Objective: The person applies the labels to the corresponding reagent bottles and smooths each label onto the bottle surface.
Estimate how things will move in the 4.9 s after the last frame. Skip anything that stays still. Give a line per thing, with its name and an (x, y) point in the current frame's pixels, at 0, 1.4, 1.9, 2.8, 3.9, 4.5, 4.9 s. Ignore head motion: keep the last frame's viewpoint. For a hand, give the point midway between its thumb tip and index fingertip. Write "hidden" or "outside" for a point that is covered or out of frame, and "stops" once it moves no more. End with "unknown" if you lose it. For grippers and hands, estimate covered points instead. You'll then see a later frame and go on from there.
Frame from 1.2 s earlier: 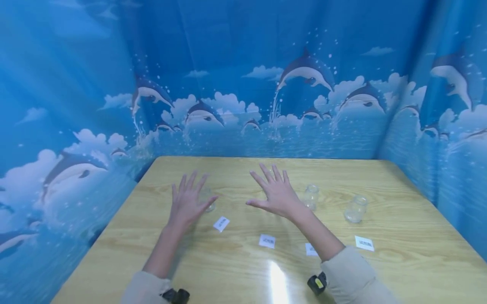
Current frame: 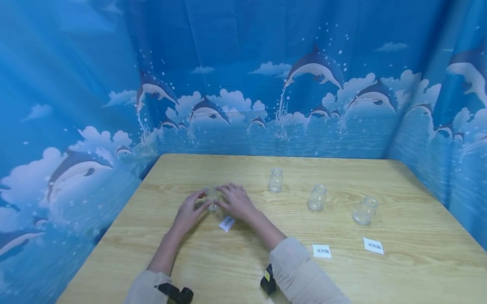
small clear glass bottle: (212, 198) (225, 198) stops
left hand: (207, 196) (217, 198) (223, 225) (221, 219) stops
right hand: (215, 195) (231, 199) (229, 220) stops

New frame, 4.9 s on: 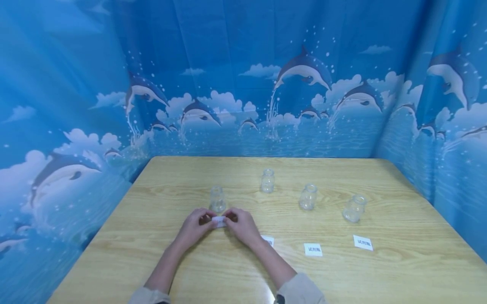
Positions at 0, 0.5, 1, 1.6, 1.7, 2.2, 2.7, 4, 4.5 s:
blank white label backing paper: hidden hidden hidden hidden hidden hidden hidden (204, 215) (191, 220)
left hand: (216, 220) (214, 215) (216, 218) (216, 219) (216, 219) (211, 221) (210, 216) (198, 210) (186, 214)

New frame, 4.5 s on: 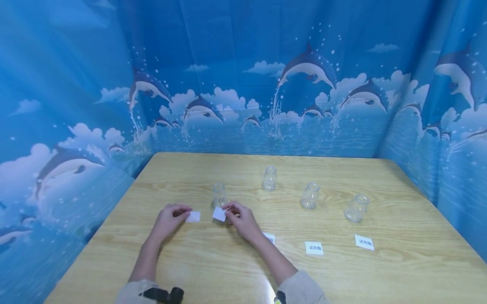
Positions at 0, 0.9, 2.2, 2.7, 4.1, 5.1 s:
left hand: (188, 211) (196, 209) (218, 217) (213, 210) (214, 208) (213, 203)

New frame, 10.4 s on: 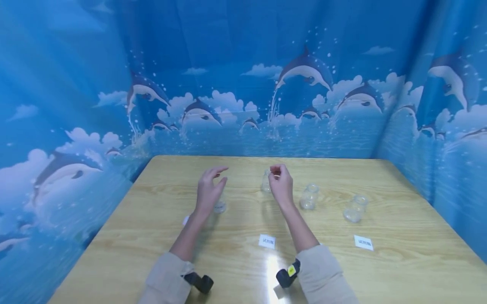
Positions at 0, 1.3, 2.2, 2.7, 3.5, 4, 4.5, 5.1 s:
small clear glass bottle: (266, 181) (266, 185) (259, 196) (256, 201) stops
white printed label: (267, 241) (267, 241) (267, 241) (267, 241) (267, 241) (268, 243) (261, 235) (256, 229)
left hand: (227, 173) (262, 181) (254, 193) (251, 197) (247, 205) (264, 240) (256, 235) (251, 229)
right hand: (270, 171) (269, 181) (261, 192) (258, 196) (266, 200) (271, 243) (265, 236) (259, 229)

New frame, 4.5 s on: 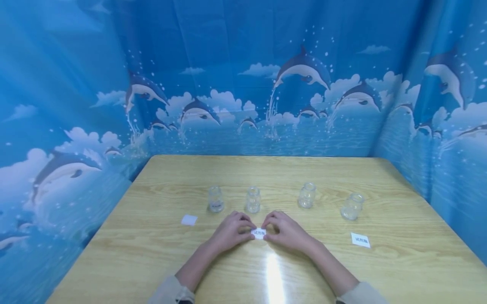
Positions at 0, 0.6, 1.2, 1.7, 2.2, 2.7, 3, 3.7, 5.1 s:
white printed label: (259, 233) (254, 227) (253, 227) (254, 225) (255, 225) (254, 226) (253, 227) (251, 227) (255, 220)
left hand: (254, 234) (249, 227) (249, 226) (248, 221) (249, 224) (249, 225) (249, 224) (249, 226) (245, 216)
right hand: (262, 234) (257, 228) (256, 227) (255, 222) (256, 219) (256, 218) (255, 222) (252, 226) (256, 216)

